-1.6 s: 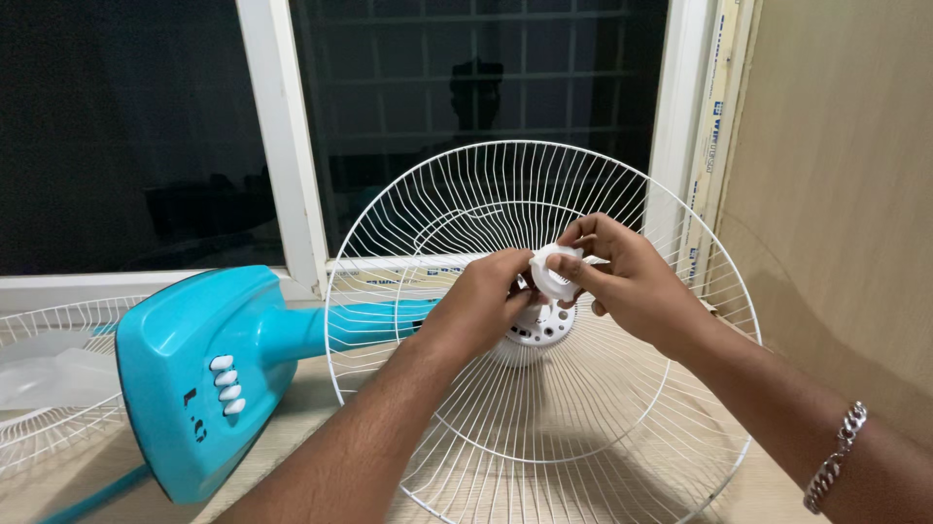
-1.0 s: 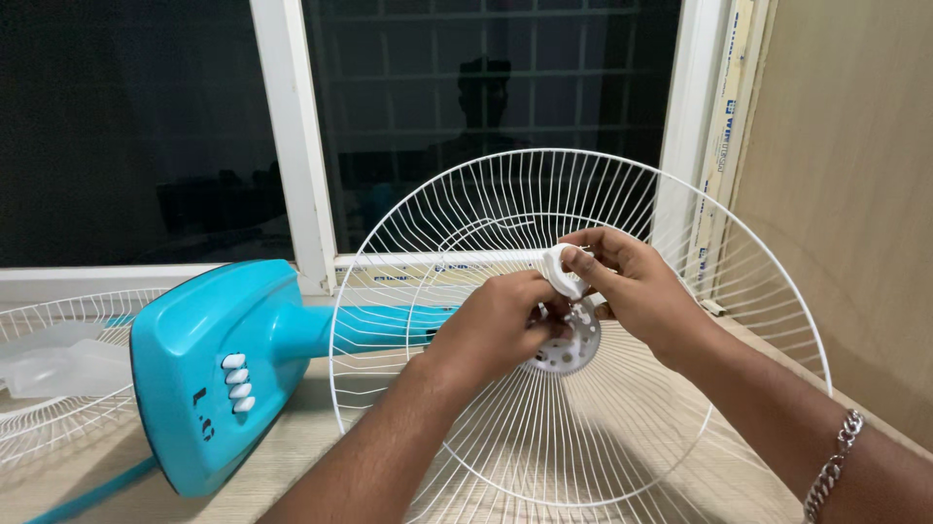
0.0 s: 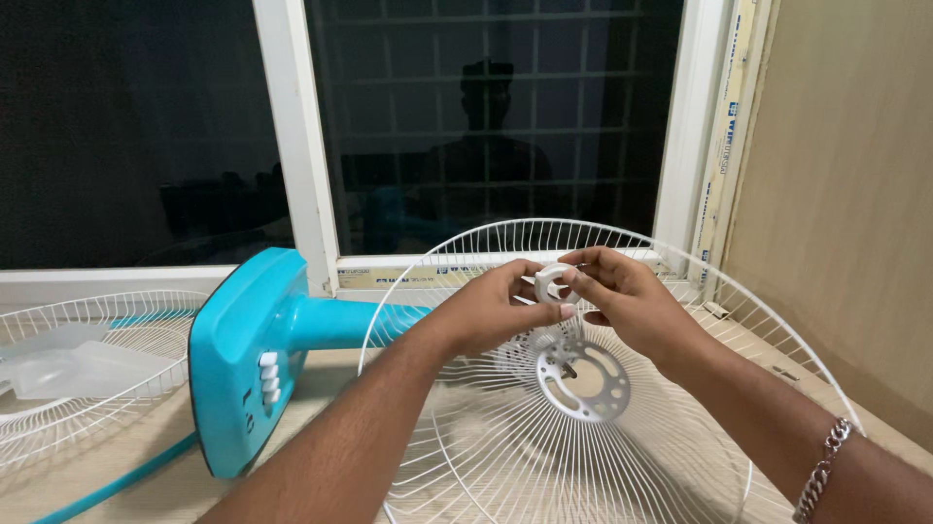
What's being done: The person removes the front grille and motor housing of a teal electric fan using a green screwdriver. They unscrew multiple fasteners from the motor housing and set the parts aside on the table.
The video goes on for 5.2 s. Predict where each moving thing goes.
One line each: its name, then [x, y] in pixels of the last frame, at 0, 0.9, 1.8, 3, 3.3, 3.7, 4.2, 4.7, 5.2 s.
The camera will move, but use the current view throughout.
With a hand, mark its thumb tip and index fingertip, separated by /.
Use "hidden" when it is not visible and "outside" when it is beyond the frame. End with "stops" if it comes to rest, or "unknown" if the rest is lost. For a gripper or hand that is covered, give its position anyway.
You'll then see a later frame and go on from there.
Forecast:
white plastic locking ring: [554, 284] [311, 184] [346, 201] [778, 222] [800, 317] [826, 413] [803, 414] stops
white wire rear fan grille: [582, 378] [582, 382] [584, 384] [546, 381] [551, 362] [609, 301] [596, 271] [463, 216] [285, 228]
left hand: [568, 314]/[549, 278] [293, 184]/[284, 174] [318, 203]/[319, 198] [399, 265]/[396, 265] [412, 248]/[419, 264] [450, 237]/[462, 250] [419, 232]/[432, 244] [267, 236]/[238, 204] outside/[45, 293]
right hand: [572, 275]/[564, 270] [530, 334]/[534, 315] [530, 315]/[527, 319] [803, 227]/[778, 239] [805, 328]/[813, 330] [797, 384]/[799, 389] [885, 284]/[789, 296] [675, 210]/[626, 222] [488, 206]/[471, 211]

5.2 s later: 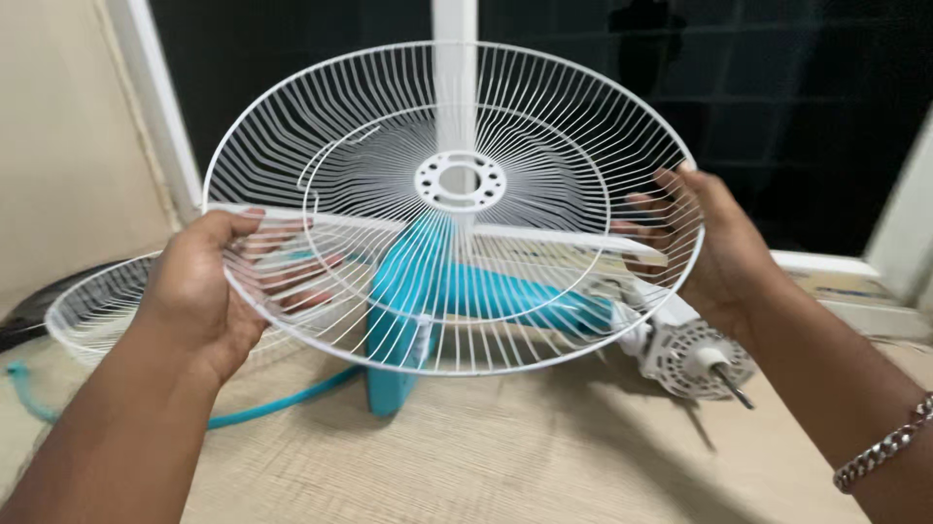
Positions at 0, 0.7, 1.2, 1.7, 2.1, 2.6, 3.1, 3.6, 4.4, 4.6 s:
white wire rear fan grille: [459, 180] [194, 197] [216, 289] [269, 280] stops
teal fan body with white motor: [481, 293] [481, 293] [481, 293] [481, 293] [481, 293] [485, 293] [491, 290] [497, 293] [508, 298] [501, 303]
left hand: [243, 217]/[293, 217] outside/[27, 272] [52, 286]/[44, 351] [182, 253]/[80, 247] [588, 226]/[570, 232] [641, 326]/[629, 352] [644, 321]/[626, 329] [658, 324]/[659, 342] [739, 426]/[691, 283] [733, 422]/[699, 299]
right hand: [685, 170]/[652, 177] [370, 262]/[389, 186] [353, 269]/[377, 257] [539, 238]/[552, 235] [708, 286]/[726, 275] [726, 345]/[743, 367] [725, 397]/[702, 366] [759, 376]/[741, 350] [788, 326]/[762, 311] [922, 298]/[877, 297]

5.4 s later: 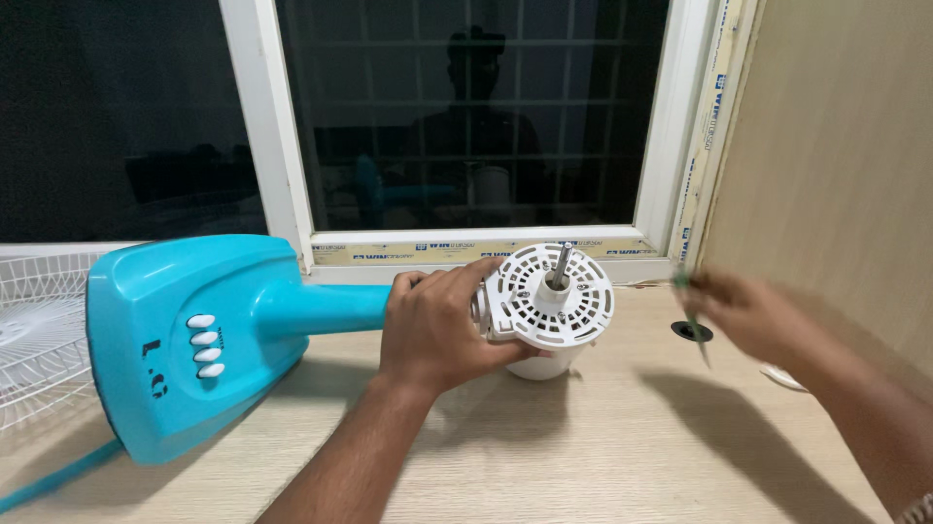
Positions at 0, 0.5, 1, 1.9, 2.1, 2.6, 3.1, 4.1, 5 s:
teal fan body with white motor: [315, 309] [319, 306] [319, 305] [324, 310] [319, 312] [319, 310] [322, 300] [321, 305] [340, 299]
green screwdriver: [692, 313] [602, 219] [606, 252] [598, 235] [601, 230] [595, 237] [610, 243] [613, 249] [634, 220]
left hand: [550, 363]/[493, 270] [543, 357]/[501, 263] [539, 354]/[495, 260] [545, 357]/[499, 266] [546, 359]/[500, 262] [539, 356]/[497, 263] [530, 348]/[496, 259] [530, 348]/[496, 261] [530, 407]/[517, 310]
right hand: [682, 300]/[676, 291] [625, 209]/[623, 190] [607, 255]/[629, 238] [606, 225]/[610, 212] [614, 212]/[616, 201] [607, 226]/[611, 210] [622, 244]/[625, 226] [622, 247]/[626, 230] [632, 219]/[607, 222]

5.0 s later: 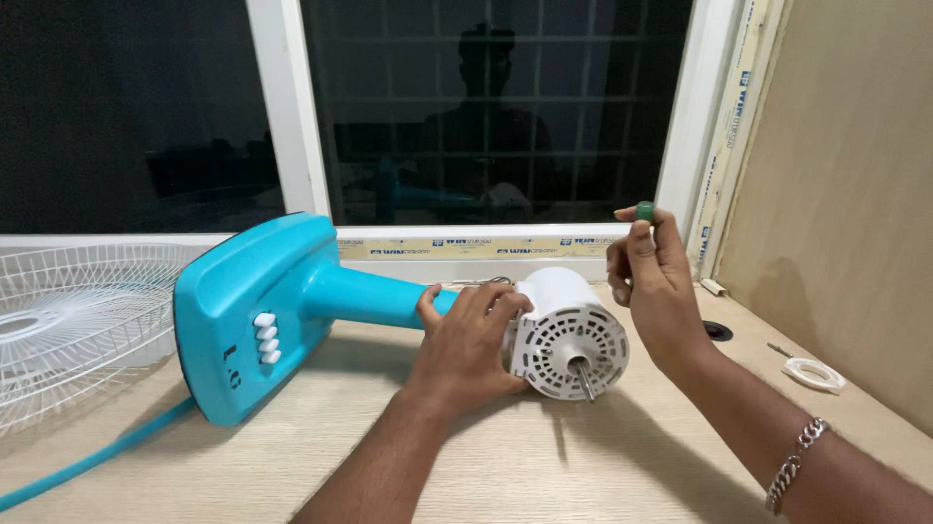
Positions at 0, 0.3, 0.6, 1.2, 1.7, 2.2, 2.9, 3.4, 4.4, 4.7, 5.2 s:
teal fan body with white motor: [362, 295] [361, 294] [361, 293] [348, 299] stops
green screwdriver: [643, 223] [631, 230] [629, 233] [619, 242] [614, 247] [597, 247] [571, 235] [571, 233] [581, 230] stops
left hand: [542, 399]/[530, 307] [534, 401]/[534, 300] [539, 393]/[535, 306] [546, 364]/[516, 274] [546, 360]/[517, 269] [540, 364]/[511, 274] [537, 360]/[507, 278] [537, 359]/[507, 278] [539, 347]/[502, 276] stops
right hand: [641, 221]/[617, 223] [629, 231]/[606, 235] [618, 238]/[610, 224] [628, 234]/[631, 221] [623, 239]/[622, 227] [595, 252]/[612, 197] [576, 220]/[571, 192] [559, 220]/[563, 186] [568, 218]/[578, 186] [577, 212]/[599, 173] [573, 220]/[606, 203]

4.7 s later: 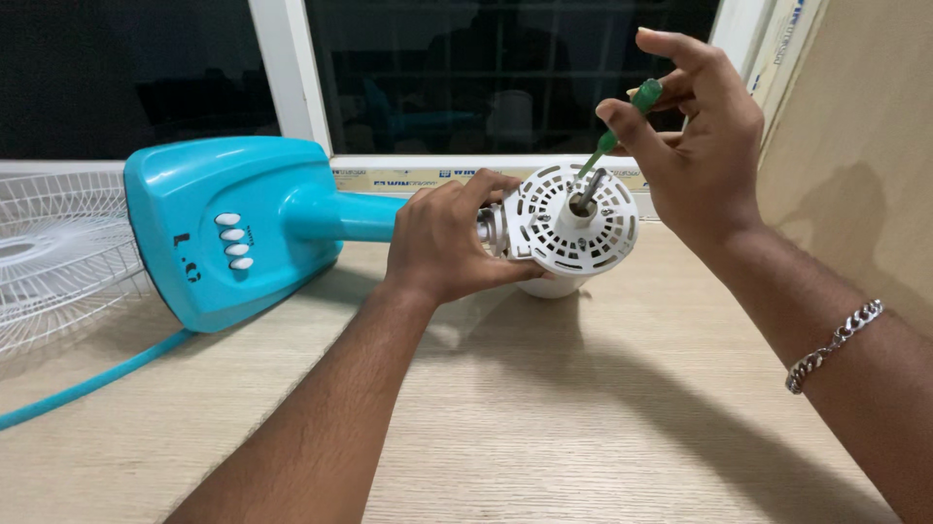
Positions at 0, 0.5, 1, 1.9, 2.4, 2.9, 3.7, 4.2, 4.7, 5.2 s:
green screwdriver: [615, 134] [607, 139] [610, 138] [602, 138] [601, 138] [604, 142] [600, 151] [605, 152] [613, 139] [611, 144]
right hand: [606, 105]/[638, 52] [601, 118]/[643, 93] [607, 114]/[646, 94] [603, 114]/[618, 93] [605, 116]/[621, 89] [594, 129]/[622, 96] [588, 143]/[596, 102] [613, 121]/[604, 99] [627, 115]/[617, 92] [617, 129]/[616, 105]

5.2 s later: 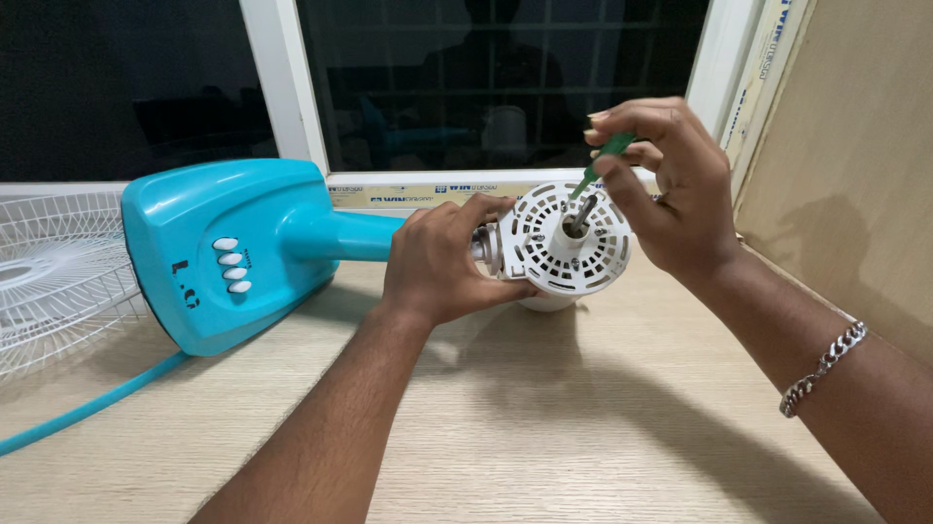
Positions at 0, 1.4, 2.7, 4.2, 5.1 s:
green screwdriver: [598, 166] [592, 172] [596, 175] [609, 143] [592, 196]
right hand: [604, 151]/[601, 130] [578, 162]/[586, 131] [588, 154]/[600, 139] [621, 137]/[621, 90] [582, 225]/[568, 201]

